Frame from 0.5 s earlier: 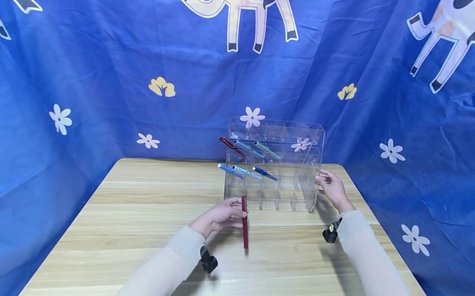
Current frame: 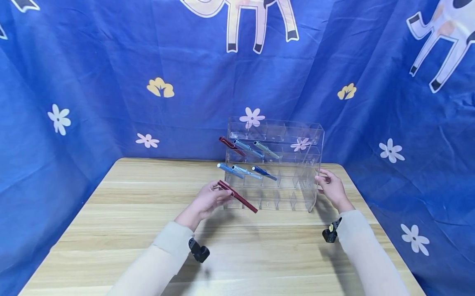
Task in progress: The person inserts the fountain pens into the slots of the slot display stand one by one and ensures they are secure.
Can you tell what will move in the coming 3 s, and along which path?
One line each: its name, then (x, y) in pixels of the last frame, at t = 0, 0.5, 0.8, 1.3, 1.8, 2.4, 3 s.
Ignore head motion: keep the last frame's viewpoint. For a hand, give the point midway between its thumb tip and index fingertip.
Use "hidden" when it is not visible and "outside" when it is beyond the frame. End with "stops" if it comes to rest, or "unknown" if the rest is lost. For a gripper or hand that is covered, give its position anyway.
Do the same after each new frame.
dark red fountain pen: (237, 197) (225, 186) (223, 188) (226, 192) stops
left hand: (217, 191) (206, 185) (205, 190) (210, 192) (213, 194) (209, 189) (207, 190)

